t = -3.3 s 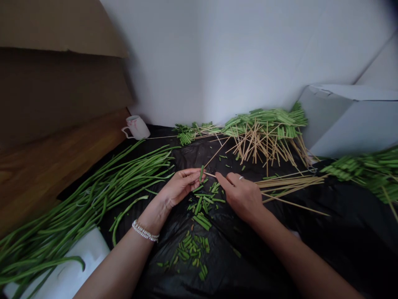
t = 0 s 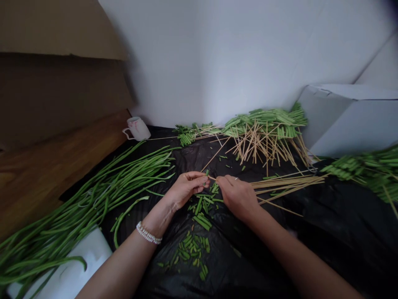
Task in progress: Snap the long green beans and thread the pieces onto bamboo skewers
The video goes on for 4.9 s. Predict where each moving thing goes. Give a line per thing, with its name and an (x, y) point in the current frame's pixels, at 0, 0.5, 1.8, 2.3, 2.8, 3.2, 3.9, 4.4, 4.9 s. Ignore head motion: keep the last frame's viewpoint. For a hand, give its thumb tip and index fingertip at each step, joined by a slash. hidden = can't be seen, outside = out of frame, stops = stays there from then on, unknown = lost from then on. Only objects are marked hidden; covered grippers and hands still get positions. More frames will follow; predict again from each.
green bean piece: (207, 174) (205, 174) (213, 171) (215, 170) (212, 172) (210, 175) (209, 175) (207, 177) (204, 176)
pair of green bean pieces: (203, 221) (203, 221) (203, 223) (203, 189) (202, 172) (198, 171) (199, 173) (202, 172) (202, 176)
left hand: (209, 178)/(208, 178) (206, 175)/(206, 176) (202, 229)/(207, 224) (207, 194)/(208, 191) (204, 175)/(205, 174) (199, 171)/(201, 169) (201, 173)/(203, 172) (206, 175)/(208, 174) (205, 173)/(209, 174)
right hand: (220, 183)/(219, 185) (224, 185)/(219, 185) (228, 178)/(226, 182) (228, 177)/(226, 179) (225, 180)/(222, 179) (226, 181)/(219, 177) (226, 183)/(218, 180) (221, 184)/(215, 181) (221, 184)/(216, 184)

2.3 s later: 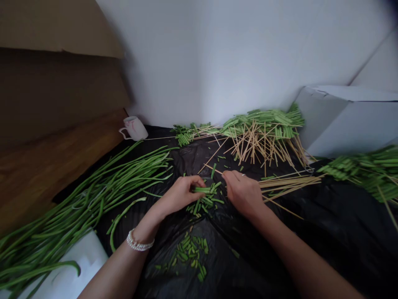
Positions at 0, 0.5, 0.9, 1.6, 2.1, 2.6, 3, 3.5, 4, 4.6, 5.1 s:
bamboo skewer: (251, 191) (250, 191) (250, 193) (252, 195) (248, 196) (250, 198) (245, 193) (243, 195) (242, 193) (245, 189) (245, 190)
green bean piece: (213, 170) (210, 173) (208, 175) (208, 176) (205, 178) (203, 177) (200, 169) (200, 171) (212, 178) (218, 175) (215, 177)
pair of green bean pieces: (201, 190) (200, 173) (196, 171) (198, 174) (201, 173) (200, 177) (198, 169) (197, 171) (209, 177) (215, 173) (213, 176)
left hand: (206, 195)/(207, 192) (203, 175)/(203, 174) (198, 172)/(200, 169) (200, 173)/(202, 172) (205, 175)/(206, 175) (203, 173)/(208, 174) (202, 174)/(202, 173) (203, 176)/(204, 176) (209, 178)/(210, 178) (206, 188)/(209, 186) (190, 169)/(192, 165)
right hand: (227, 178)/(225, 180) (224, 180)/(221, 179) (225, 182)/(218, 178) (224, 184)/(217, 181) (220, 185)/(214, 182) (219, 185)/(215, 184) (221, 184)/(217, 184) (222, 187)/(216, 186) (222, 184)/(217, 182) (224, 179)/(220, 176) (225, 181)/(218, 177)

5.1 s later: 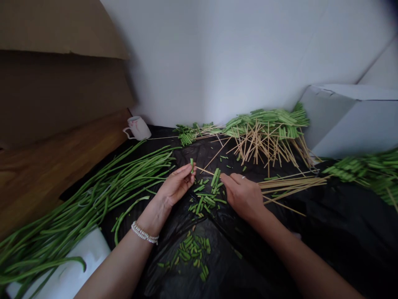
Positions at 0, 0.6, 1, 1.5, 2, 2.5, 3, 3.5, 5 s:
green bean piece: (192, 166) (194, 167) (195, 167) (195, 167) (198, 169) (207, 176) (208, 174) (213, 168) (211, 170)
left hand: (193, 168)/(194, 165) (194, 170)/(196, 166) (197, 170)/(195, 168) (196, 169)/(195, 168) (200, 172)/(198, 172) (206, 176)/(204, 177) (210, 179)/(208, 179) (222, 203)/(223, 200) (195, 169)/(193, 167)
right hand: (228, 181)/(220, 177) (227, 181)/(220, 177) (227, 182)/(220, 179) (226, 183)/(220, 180) (227, 185)/(220, 184) (224, 187)/(218, 185) (225, 184)/(219, 183) (229, 178)/(225, 176) (228, 180)/(222, 178)

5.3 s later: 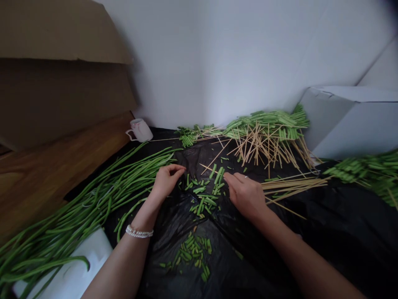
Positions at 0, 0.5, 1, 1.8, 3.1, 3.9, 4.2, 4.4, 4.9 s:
bamboo skewer: (250, 190) (250, 191) (249, 192) (249, 194) stops
green bean piece: (221, 175) (220, 177) (218, 178) (218, 181) stops
pair of green bean pieces: (219, 174) (218, 176) (216, 177) (215, 180) stops
green bean piece: (213, 171) (212, 173) (209, 175) (209, 177) stops
green bean piece: hidden (190, 177) (194, 169) (197, 170) (199, 170) (205, 174) (206, 175) stops
left hand: (186, 170)/(186, 170) (187, 179)/(187, 180) (196, 171)/(195, 168) (198, 172)/(196, 171) (202, 174)/(200, 174) (208, 178)/(207, 179) (209, 179)/(207, 180) (209, 180)/(208, 181) (208, 177)/(208, 179)
right hand: (229, 180)/(224, 177) (228, 181)/(223, 180) (227, 182)/(221, 181) (227, 185)/(220, 184) (224, 185)/(219, 189) stops

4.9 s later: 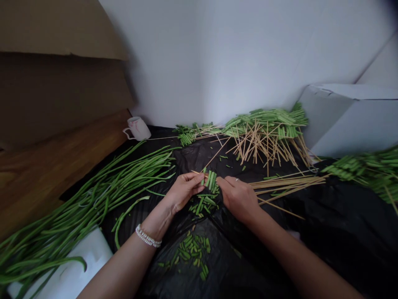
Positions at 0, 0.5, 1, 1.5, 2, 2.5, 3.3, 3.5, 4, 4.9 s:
green bean piece: (215, 180) (220, 174) (220, 174) (217, 177) (217, 179) (217, 180) (216, 181) (214, 182) (215, 184) hidden
pair of green bean pieces: (211, 179) (217, 172) (217, 173) (214, 176) (214, 177) (213, 178) (213, 179) (211, 181) (212, 182) hidden
green bean piece: (209, 178) (214, 170) (213, 171) (211, 174) (210, 175) (210, 176) (210, 177) (209, 178) (209, 180) hidden
green bean piece: (205, 177) (212, 170) (212, 171) (209, 173) (208, 174) (208, 175) (208, 176) (207, 176) (207, 177) hidden
green bean piece: hidden hidden (203, 202) (192, 167) (192, 167) (193, 167) (197, 168) (205, 173) (206, 175) hidden
left hand: (207, 176)/(207, 178) (208, 193)/(201, 196) (202, 207)/(199, 205) (195, 170)/(193, 168) (194, 170)/(194, 167) (194, 170)/(193, 167) (199, 173)/(198, 173) (206, 178)/(204, 178) (209, 180)/(206, 181) (184, 160)/(185, 161)
right hand: (223, 185)/(217, 186) (227, 180)/(221, 180) (226, 179)/(222, 178) (225, 181)/(219, 181) (225, 182)/(218, 180) (225, 183)/(219, 182) (225, 186)/(219, 187) (223, 187)/(217, 188) (223, 187)/(218, 189) (223, 181)/(225, 185)

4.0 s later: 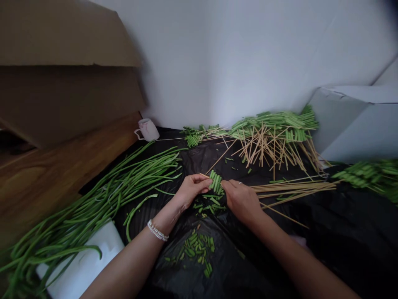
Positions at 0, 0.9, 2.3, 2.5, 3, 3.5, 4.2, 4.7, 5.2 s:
bunch of long green beans: (113, 194) (113, 194) (106, 185) (109, 192) (112, 195) (114, 195) (114, 194) (115, 191) (109, 197)
knife with pinkish blade: (300, 241) (300, 241) (300, 241) (300, 241) (300, 241) (300, 241) (300, 241) (303, 231) (208, 174)
left hand: (214, 181)/(211, 181) (191, 160)/(191, 161) (157, 154)/(161, 149) (165, 168)/(171, 160) (167, 173)/(172, 160) (167, 172)/(172, 161) (167, 172)/(172, 161) (166, 170)/(170, 160) (165, 175)/(169, 159)
right hand: (228, 188)/(223, 190) (228, 182)/(230, 186) (228, 182)/(230, 187) (226, 181)/(224, 181) (304, 133)/(290, 131) outside (300, 223)/(300, 231) (300, 235)/(297, 240) (218, 185)/(211, 178)

